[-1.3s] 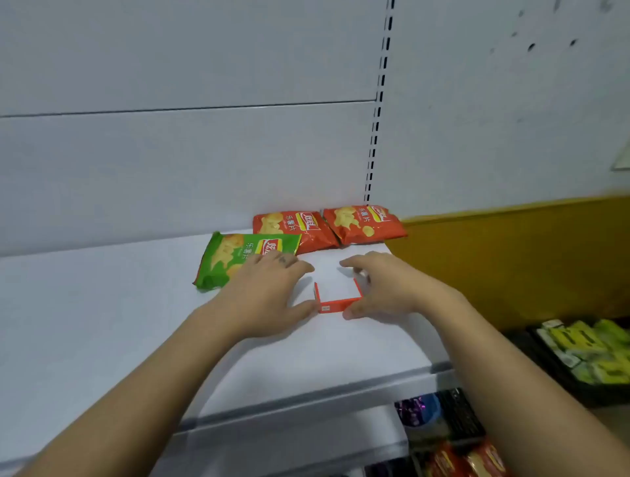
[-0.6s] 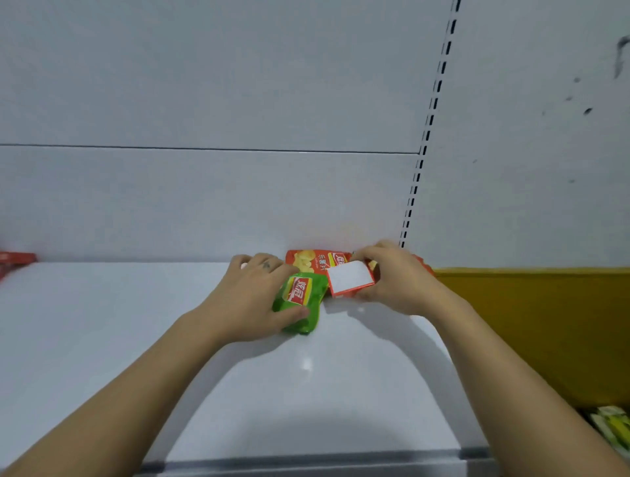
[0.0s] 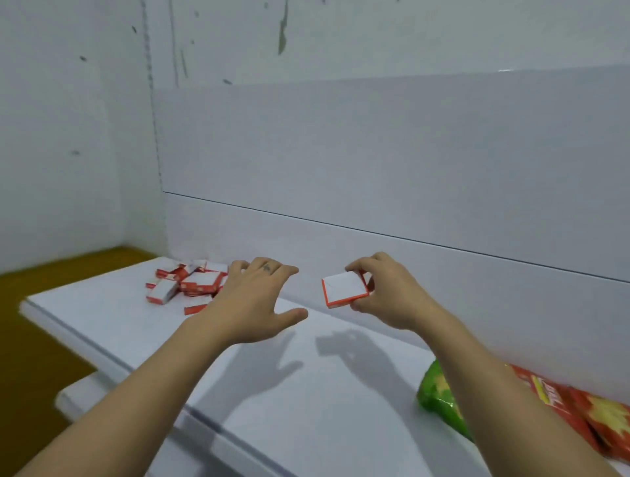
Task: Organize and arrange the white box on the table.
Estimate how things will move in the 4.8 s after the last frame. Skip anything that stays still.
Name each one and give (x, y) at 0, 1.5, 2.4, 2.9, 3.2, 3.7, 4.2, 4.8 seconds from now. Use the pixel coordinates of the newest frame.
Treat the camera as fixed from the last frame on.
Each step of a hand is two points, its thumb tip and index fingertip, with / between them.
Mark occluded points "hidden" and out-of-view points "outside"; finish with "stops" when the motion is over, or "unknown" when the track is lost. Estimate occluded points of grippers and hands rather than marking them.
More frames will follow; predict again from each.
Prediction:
small white and red box: (345, 289) (269, 256) (265, 279) (260, 271) (253, 259) (242, 269) stops
left hand: (310, 308)/(301, 264) (276, 280)/(282, 252) (279, 302)/(289, 274) (279, 295)/(290, 281) (274, 269)/(283, 276) (264, 276)/(270, 285) (269, 287)/(272, 277) (270, 279)/(270, 278)
right hand: (352, 304)/(345, 268) (291, 281)/(297, 262) (286, 307)/(298, 287) (292, 301)/(296, 282) (293, 281)/(294, 274) (281, 292)/(283, 282) (271, 294)/(281, 277) (279, 298)/(284, 274)

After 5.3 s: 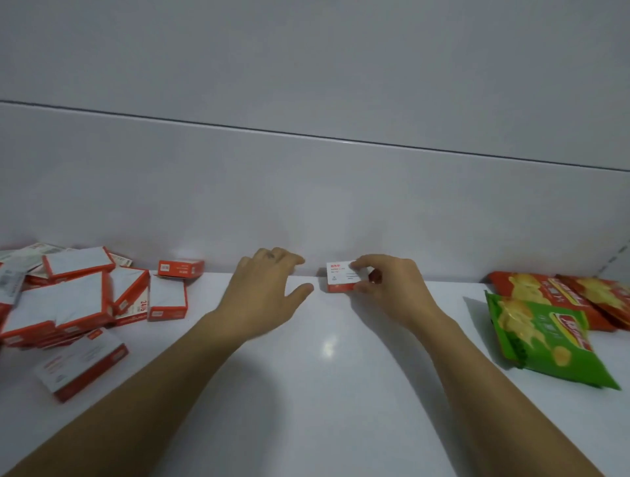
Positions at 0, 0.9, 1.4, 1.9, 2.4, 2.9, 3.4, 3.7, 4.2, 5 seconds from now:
small white and red box: (343, 276) (347, 278) (355, 281) stops
small white and red box: (180, 269) (180, 269) (177, 268) (175, 268) (202, 258) (323, 255) (322, 288) (326, 300) (332, 299) (389, 278)
left hand: (311, 280)/(304, 254) (315, 293)/(304, 283) (247, 282)/(239, 256) (115, 309)/(105, 271) (172, 300)/(167, 268) (321, 287)/(308, 244) (317, 314)/(310, 271) (316, 319)/(316, 278) (323, 326)/(318, 283) (323, 308)/(317, 290)
right hand: (358, 283)/(353, 265) (355, 285)/(349, 279) (277, 284)/(276, 246) (175, 282)/(170, 257) (207, 266)/(194, 259) (335, 263)/(329, 252) (344, 295)/(336, 274) (337, 321)/(336, 273) (344, 316)/(340, 284) (399, 287)/(396, 278)

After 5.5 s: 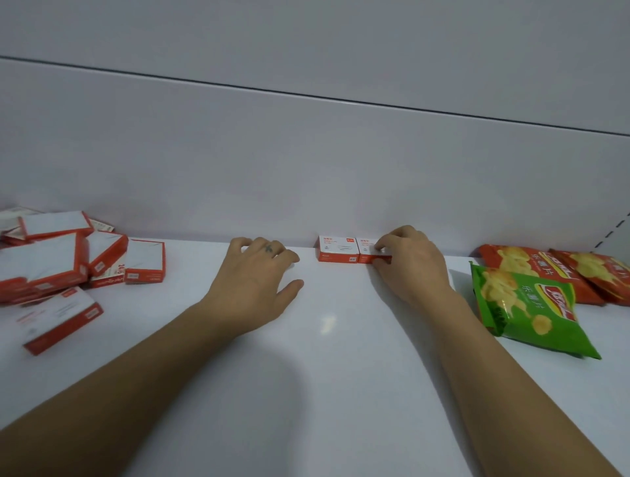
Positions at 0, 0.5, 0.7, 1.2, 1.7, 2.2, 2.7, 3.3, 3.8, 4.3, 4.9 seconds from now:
small white and red box: (54, 261) (54, 261) (54, 260) (52, 259) (63, 261) (186, 247) (210, 267) (179, 267) (188, 255) (177, 260) (202, 278)
left hand: (301, 277)/(295, 260) (215, 253)/(211, 219) (106, 268)/(99, 235) outside outside (140, 260)/(145, 218) (176, 276)/(177, 227) (156, 263)/(163, 243) (169, 268)/(172, 231) (164, 263)/(171, 223) (198, 296)/(186, 251)
right hand: (378, 252)/(377, 243) (246, 252)/(246, 196) (145, 262)/(142, 202) (18, 290)/(46, 225) (40, 306)/(63, 236) (173, 288)/(179, 216) (202, 299)/(208, 229) (203, 277)/(184, 254) (207, 262)/(205, 248) (197, 269)/(201, 256) (212, 295)/(215, 253)

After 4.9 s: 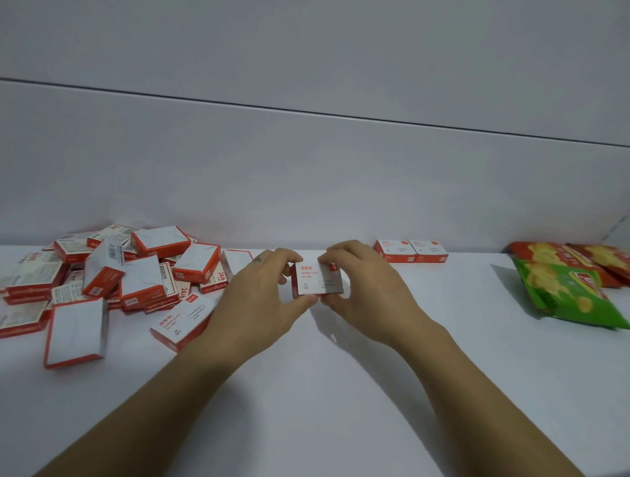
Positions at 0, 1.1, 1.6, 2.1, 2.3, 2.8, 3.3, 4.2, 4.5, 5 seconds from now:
small white and red box: (318, 278) (405, 263) (402, 265) (406, 266) stops
small white and red box: (183, 321) (183, 321) (183, 321) (183, 321) (184, 320) (186, 320) (184, 321) (326, 250) (390, 245) (449, 247)
left hand: (318, 293)/(302, 255) (367, 274)/(352, 260) (367, 271)/(352, 260) (319, 271)/(303, 235) (256, 282)/(237, 240) (159, 331)/(132, 277) (175, 332)/(155, 285) (320, 267)/(312, 231) (381, 259)/(371, 227) (430, 260)/(422, 218)
right hand: (322, 293)/(320, 257) (408, 272)/(401, 255) (401, 269)/(396, 256) (338, 268)/(341, 214) (265, 278)/(268, 223) (182, 338)/(173, 292) (196, 333)/(175, 305) (338, 270)/(336, 217) (396, 265)/(391, 216) (456, 257)/(449, 225)

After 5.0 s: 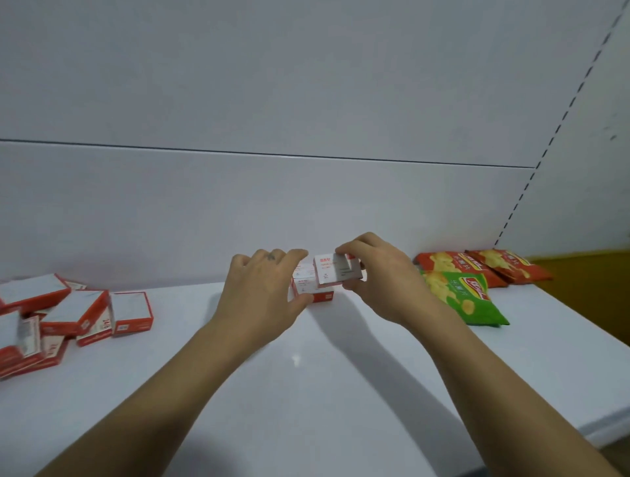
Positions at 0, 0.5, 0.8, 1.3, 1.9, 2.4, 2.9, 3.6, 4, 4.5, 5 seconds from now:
small white and red box: (338, 269) (351, 273) (347, 287) stops
small white and red box: (9, 336) (9, 336) (9, 336) (9, 336) (9, 336) (9, 336) outside (40, 302) (167, 261) (270, 264) (309, 285)
left hand: (314, 284)/(306, 243) (318, 289)/(304, 257) (320, 300)/(306, 267) (323, 311)/(309, 277) (230, 302)/(209, 265) (6, 368)/outside outside outside (138, 287)/(116, 224) (266, 282)/(257, 254) (317, 304)/(306, 271)
right hand: (343, 278)/(335, 247) (359, 281)/(352, 261) (359, 293)/(348, 277) (351, 287)/(343, 276) (247, 283)/(239, 237) (62, 348)/(56, 294) outside (39, 317)/(25, 277) (185, 272)/(145, 220) (280, 276)/(272, 236) (321, 283)/(303, 265)

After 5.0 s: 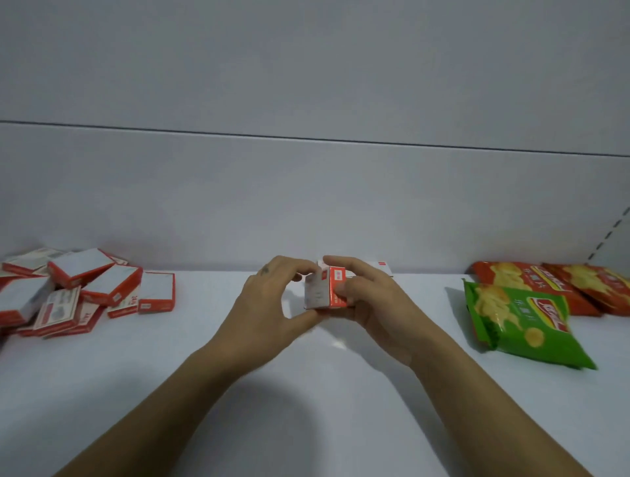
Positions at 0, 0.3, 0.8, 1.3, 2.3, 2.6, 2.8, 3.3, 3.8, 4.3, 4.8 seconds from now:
small white and red box: (326, 288) (323, 307) (316, 303) (317, 303) (338, 307) (337, 311) stops
small white and red box: (156, 291) (156, 291) (156, 291) (156, 291) (156, 291) (156, 291) (156, 291) (156, 291) (155, 287) (162, 289) (188, 271)
left hand: (331, 311)/(322, 272) (325, 329)/(320, 287) (320, 327)/(309, 284) (320, 326)/(309, 279) (311, 319)/(303, 287) (313, 325)/(305, 292) (315, 325)/(308, 295) (262, 302)/(253, 263) (87, 318)/(72, 267) (83, 317)/(78, 271) (136, 293)/(136, 244)
right hand: (335, 288)/(321, 264) (342, 307)/(310, 288) (332, 301)/(324, 279) (322, 320)/(312, 286) (339, 322)/(336, 299) (342, 321)/(337, 301) (339, 326)/(338, 304) (268, 296)/(263, 244) (120, 317)/(119, 262) (145, 318)/(137, 268) (156, 301)/(164, 244)

